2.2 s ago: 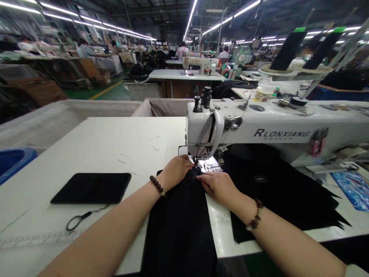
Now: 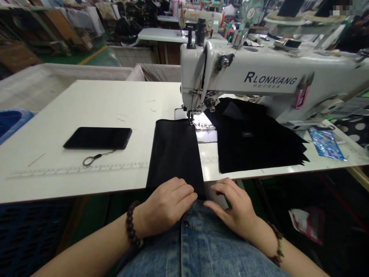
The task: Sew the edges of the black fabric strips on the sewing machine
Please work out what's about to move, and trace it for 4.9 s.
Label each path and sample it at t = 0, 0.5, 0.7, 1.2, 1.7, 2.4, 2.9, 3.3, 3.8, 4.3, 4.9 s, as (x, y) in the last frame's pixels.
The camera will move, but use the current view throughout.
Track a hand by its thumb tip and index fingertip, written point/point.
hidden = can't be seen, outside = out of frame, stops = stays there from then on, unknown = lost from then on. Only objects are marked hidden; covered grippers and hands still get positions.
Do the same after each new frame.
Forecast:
black fabric piece: (176, 156) (170, 141) (169, 131) (167, 109) (167, 95) (167, 87) (155, 85) (147, 70) (162, 71) stops
left hand: (193, 199)/(196, 199) (192, 191)/(195, 196) (191, 178)/(192, 184) (189, 153)/(189, 157) (186, 136)/(188, 137) (183, 127)/(188, 126) (183, 128)/(185, 127) (180, 121)/(171, 106) (170, 112)/(168, 105) (210, 155)/(220, 152) (228, 143)/(231, 144)
right hand: (207, 201)/(208, 193) (208, 196)/(200, 199) (201, 180)/(201, 189) (194, 151)/(196, 157) (192, 134)/(195, 140) (194, 135)/(191, 133) (194, 134)/(189, 135) (201, 125)/(198, 123) (237, 160)/(232, 153) (242, 159)/(235, 160) (244, 153)/(238, 152)

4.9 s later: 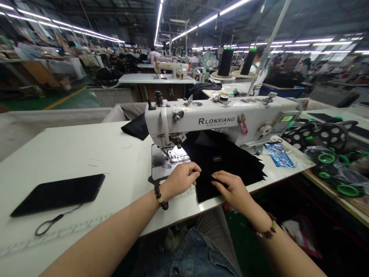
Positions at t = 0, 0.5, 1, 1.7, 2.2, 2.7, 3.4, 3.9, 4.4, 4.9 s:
black fabric piece: (224, 164) (247, 183) (226, 204) (201, 180) (192, 203) (178, 204) (176, 202) (171, 204) (136, 222) (161, 211)
left hand: (199, 174)/(203, 175) (217, 175)/(230, 176) (171, 266)/outside (157, 181)/(157, 186) unknown

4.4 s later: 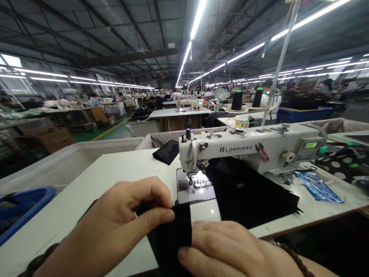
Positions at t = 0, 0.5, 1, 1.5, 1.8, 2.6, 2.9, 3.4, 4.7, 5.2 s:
black fabric piece: (170, 242) (184, 232) (183, 232) (184, 233) (186, 228) (183, 219) stops
left hand: (174, 207)/(169, 211) (190, 185)/(190, 187) (189, 185)/(190, 187) (189, 183)/(189, 187) (189, 183)/(189, 185) (173, 259)/(187, 252) (197, 258)/(205, 259) outside outside outside
right hand: (203, 271)/(180, 253) (195, 196)/(197, 201) (194, 193)/(197, 199) (195, 193)/(196, 198) (196, 193)/(196, 196) (215, 269)/outside (208, 276)/outside outside outside outside/(216, 276)

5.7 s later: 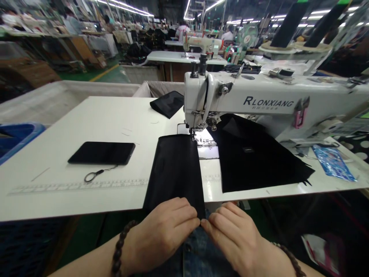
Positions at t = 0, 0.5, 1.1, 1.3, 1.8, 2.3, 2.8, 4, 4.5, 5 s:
black fabric piece: (176, 173) (175, 150) (175, 133) (174, 128) (174, 120) (173, 117) (172, 116) hidden hidden hidden
black fabric piece: (255, 156) (255, 156) (255, 156) (255, 156) (255, 156) (255, 156) (255, 156) (252, 154) (252, 156) (291, 237)
left hand: (197, 225)/(199, 231) (194, 185)/(195, 191) (191, 158)/(190, 162) (188, 153)/(191, 154) (186, 145)/(190, 145) (187, 143)/(190, 142) (184, 141)/(185, 141) (217, 166)/(234, 155) (235, 147)/(248, 145) unknown
right hand: (212, 230)/(206, 233) (200, 188)/(203, 197) (195, 160)/(198, 165) (196, 153)/(197, 157) (197, 153)/(194, 148) (197, 152)/(193, 148) (197, 152)/(192, 149) (259, 172)/(254, 170) (315, 177)/(294, 167) unknown

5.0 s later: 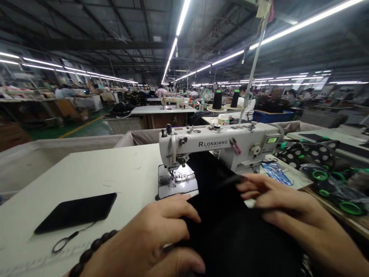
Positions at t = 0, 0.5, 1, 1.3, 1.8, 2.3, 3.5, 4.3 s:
black fabric piece: (236, 235) (179, 218) (172, 219) (171, 220) (170, 224) (109, 259) (159, 230) (158, 231)
left hand: (202, 254)/(187, 261) (139, 223)/(144, 214) (156, 180)/(155, 188) (156, 179)/(154, 185) (153, 178)/(148, 182) unknown

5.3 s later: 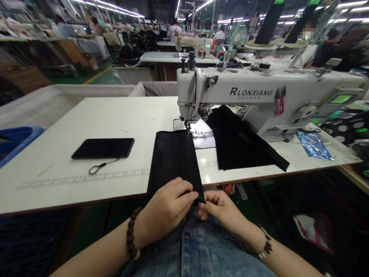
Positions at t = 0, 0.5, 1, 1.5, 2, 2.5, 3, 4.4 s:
black fabric piece: (175, 164) (175, 165) (174, 163) (174, 162) (173, 146) (171, 132) (170, 121) (167, 96)
left hand: (191, 197)/(199, 196) (194, 203)/(199, 202) (194, 206)/(197, 201) (192, 202)/(196, 202) (189, 178)/(190, 182) (187, 156)/(188, 158) (182, 144)/(187, 141) (170, 129)/(173, 119)
right hand: (197, 202)/(201, 212) (197, 205)/(202, 214) (199, 208)/(205, 213) (206, 206)/(202, 208) (196, 174)/(201, 185) (192, 156)/(195, 160) (191, 141)/(191, 144) (191, 140)/(186, 139)

